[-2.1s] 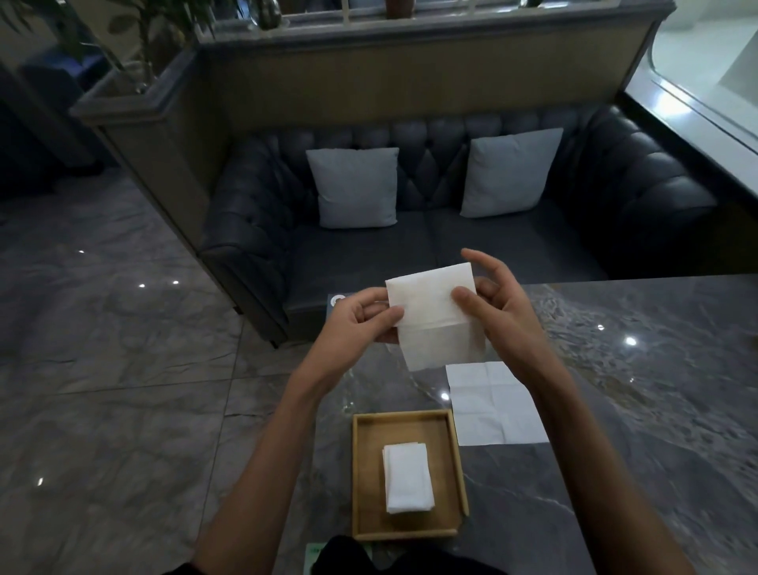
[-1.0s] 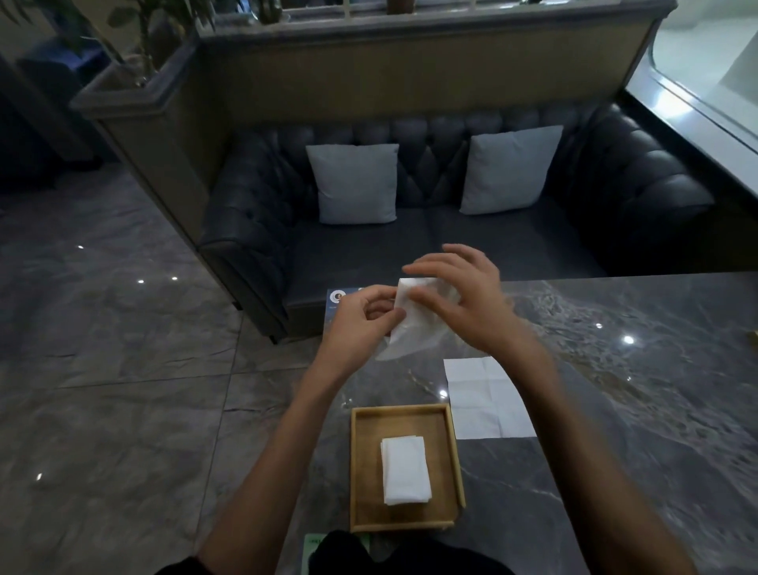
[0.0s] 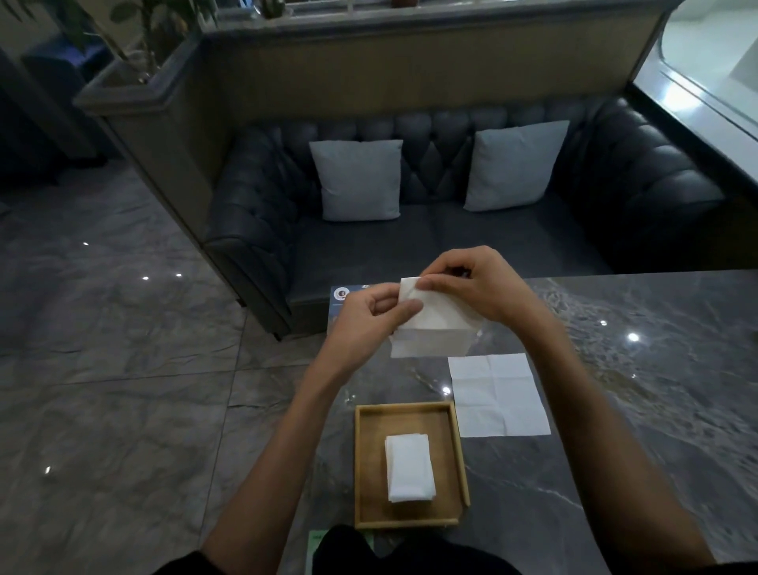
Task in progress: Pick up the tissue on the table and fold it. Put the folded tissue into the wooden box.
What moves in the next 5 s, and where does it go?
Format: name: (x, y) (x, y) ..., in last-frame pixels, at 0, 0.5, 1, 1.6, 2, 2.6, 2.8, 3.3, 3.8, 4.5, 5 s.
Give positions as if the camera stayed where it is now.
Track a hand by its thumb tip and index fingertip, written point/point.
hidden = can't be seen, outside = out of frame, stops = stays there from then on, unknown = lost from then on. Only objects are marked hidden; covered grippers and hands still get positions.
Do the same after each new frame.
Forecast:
white paper tissue: (432, 320) (424, 310) (428, 308) (432, 309) (416, 303) (411, 331) (404, 347) (409, 459) stops
left hand: (414, 304)/(417, 290) (398, 282)/(408, 281) (398, 298)/(404, 282) (386, 288)/(397, 284) (391, 301)/(388, 286) (392, 311)/(397, 313) (383, 330)/(383, 325) (393, 453)/(390, 447) (392, 458)/(389, 459) (393, 444)/(402, 450) (395, 448)/(372, 441)
right hand: (418, 279)/(418, 280) (446, 280)/(436, 270) (443, 297)/(441, 281) (463, 296)/(450, 301) (451, 285)/(442, 280) (435, 309)/(428, 291) (427, 345)/(425, 324) (424, 454)/(427, 452) (422, 467)/(426, 465) (438, 441)/(410, 451) (431, 447)/(435, 446)

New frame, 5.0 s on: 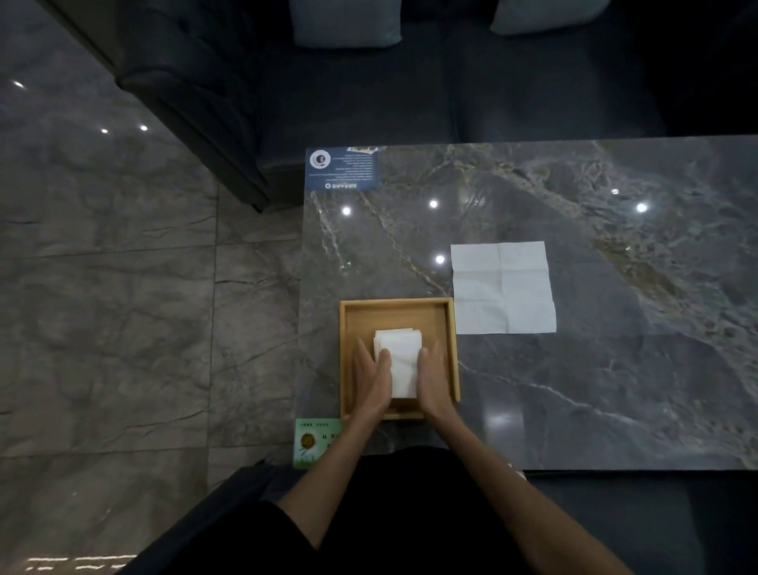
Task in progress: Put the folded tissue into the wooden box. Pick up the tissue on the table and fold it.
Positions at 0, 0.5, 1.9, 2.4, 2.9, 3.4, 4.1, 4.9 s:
white paper tissue: (503, 287) (503, 287) (518, 267) (422, 248) (329, 256) (408, 241) (431, 244) (420, 240)
left hand: (383, 350)/(359, 340) (415, 324)/(409, 298) (449, 269)/(408, 240) (417, 250)/(412, 228) (249, 209)/(277, 205) (305, 227)/(309, 205) (338, 221)/(314, 155) (317, 201)/(321, 189)
right hand: (424, 350)/(428, 345) (470, 325)/(472, 316) (543, 205)/(519, 198) (569, 160)/(538, 139) (376, 262)/(370, 243) (490, 217)/(494, 190) (541, 214)/(542, 165) (515, 207)/(521, 196)

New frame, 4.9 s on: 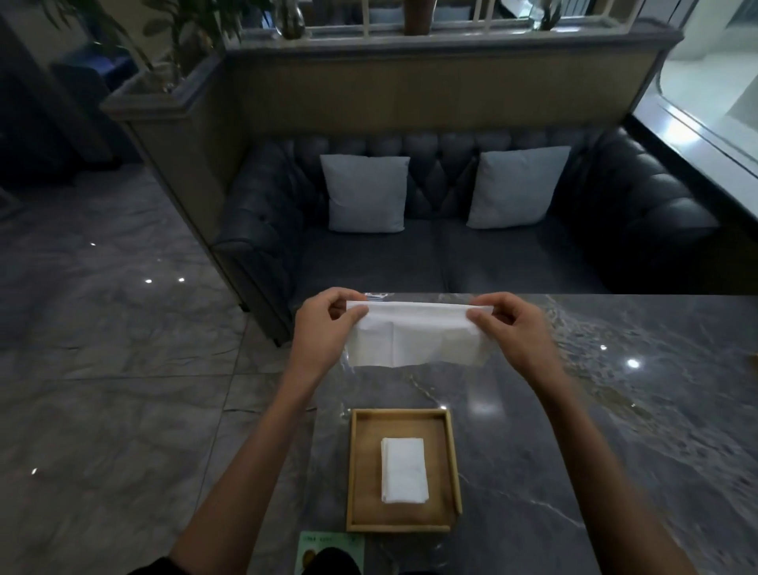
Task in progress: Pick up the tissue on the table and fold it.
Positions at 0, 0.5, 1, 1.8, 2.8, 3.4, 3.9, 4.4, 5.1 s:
white paper tissue: (418, 333) (399, 341) (398, 332) (398, 311) (421, 330) (417, 312) (417, 309) stops
left hand: (361, 305)/(363, 300) (388, 341)/(382, 303) (369, 294)/(370, 298) (368, 291)/(372, 285) (370, 299)/(388, 306) (365, 278)/(368, 268) (377, 287)/(389, 288) (377, 287)/(378, 280) (381, 302)/(374, 302)
right hand: (470, 312)/(471, 305) (402, 310)/(395, 310) (441, 305)/(419, 312) (434, 296)/(430, 293) (452, 292)/(444, 297) (436, 293)/(433, 276) (441, 294)/(435, 281) (444, 290)/(435, 278) (444, 287)/(435, 274)

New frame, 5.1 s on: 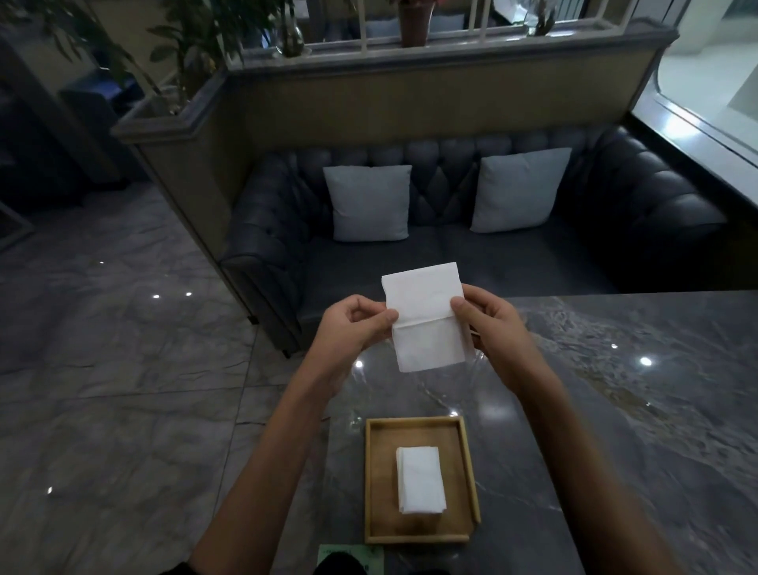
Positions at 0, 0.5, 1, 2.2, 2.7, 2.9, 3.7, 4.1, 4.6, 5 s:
white paper tissue: (426, 317) (423, 314) (436, 323) (440, 321) (442, 315) (440, 315) (394, 349) (386, 351) (394, 342) (401, 340)
left hand: (394, 314)/(387, 314) (391, 310)/(381, 292) (405, 324)/(405, 299) (398, 324)/(406, 305) (388, 313)/(393, 316) (394, 309)/(406, 319) (391, 319)/(379, 307) (381, 317)/(368, 315) (387, 304)/(378, 287) (386, 304)/(379, 295)
right hand: (455, 297)/(446, 284) (452, 299)/(447, 281) (453, 313)/(449, 298) (466, 304)/(463, 289) (467, 294)/(469, 266) (463, 297)/(467, 271) (416, 315)/(411, 305) (412, 321)/(411, 315) (420, 302)/(417, 280) (425, 307)/(415, 313)

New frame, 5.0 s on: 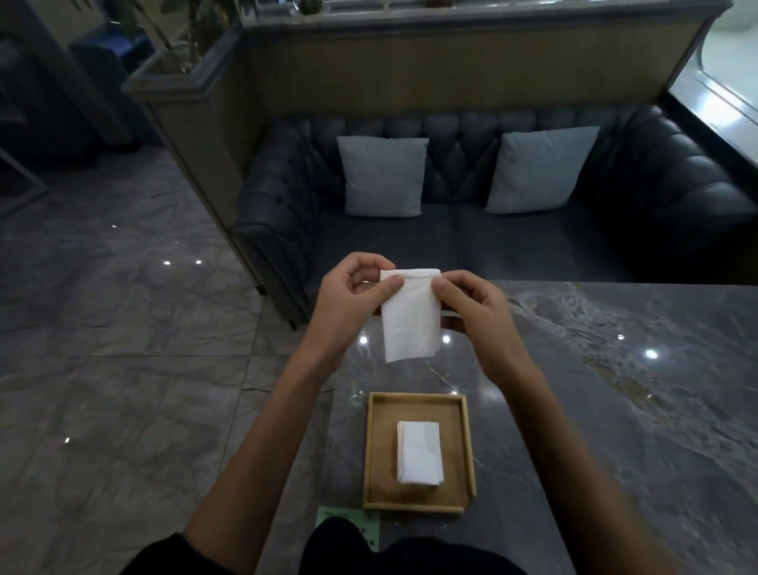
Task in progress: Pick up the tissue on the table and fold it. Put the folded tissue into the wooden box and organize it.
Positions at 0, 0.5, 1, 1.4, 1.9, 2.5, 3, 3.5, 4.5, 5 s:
white paper tissue: (411, 314) (420, 325) (423, 414) (406, 414) (420, 448) (420, 447) (420, 449) (418, 450) (437, 439) (475, 416)
square wooden tray: (418, 452) (418, 452) (418, 452) (418, 452) (418, 452) (418, 452) (418, 452) (418, 452) (434, 442) (470, 419)
stack of folded white tissues: (419, 453) (419, 453) (419, 453) (419, 453) (419, 453) (421, 439) (420, 440) (418, 440) (438, 433) (480, 409)
left hand: (398, 277)/(392, 267) (402, 295)/(403, 289) (420, 398)/(422, 376) (393, 423)/(393, 422) (408, 462)/(405, 461) (408, 445)/(385, 437) (411, 445)/(411, 449) (393, 460)/(418, 460) (386, 460)/(381, 450) (427, 436)/(419, 425)
right hand: (438, 282)/(427, 287) (446, 288)/(434, 297) (417, 387)/(414, 391) (422, 410)/(416, 415) (430, 449)/(438, 441) (443, 434)/(440, 439) (442, 427)/(427, 435) (407, 407)/(408, 413) (488, 465)/(490, 466) (526, 438)/(527, 439)

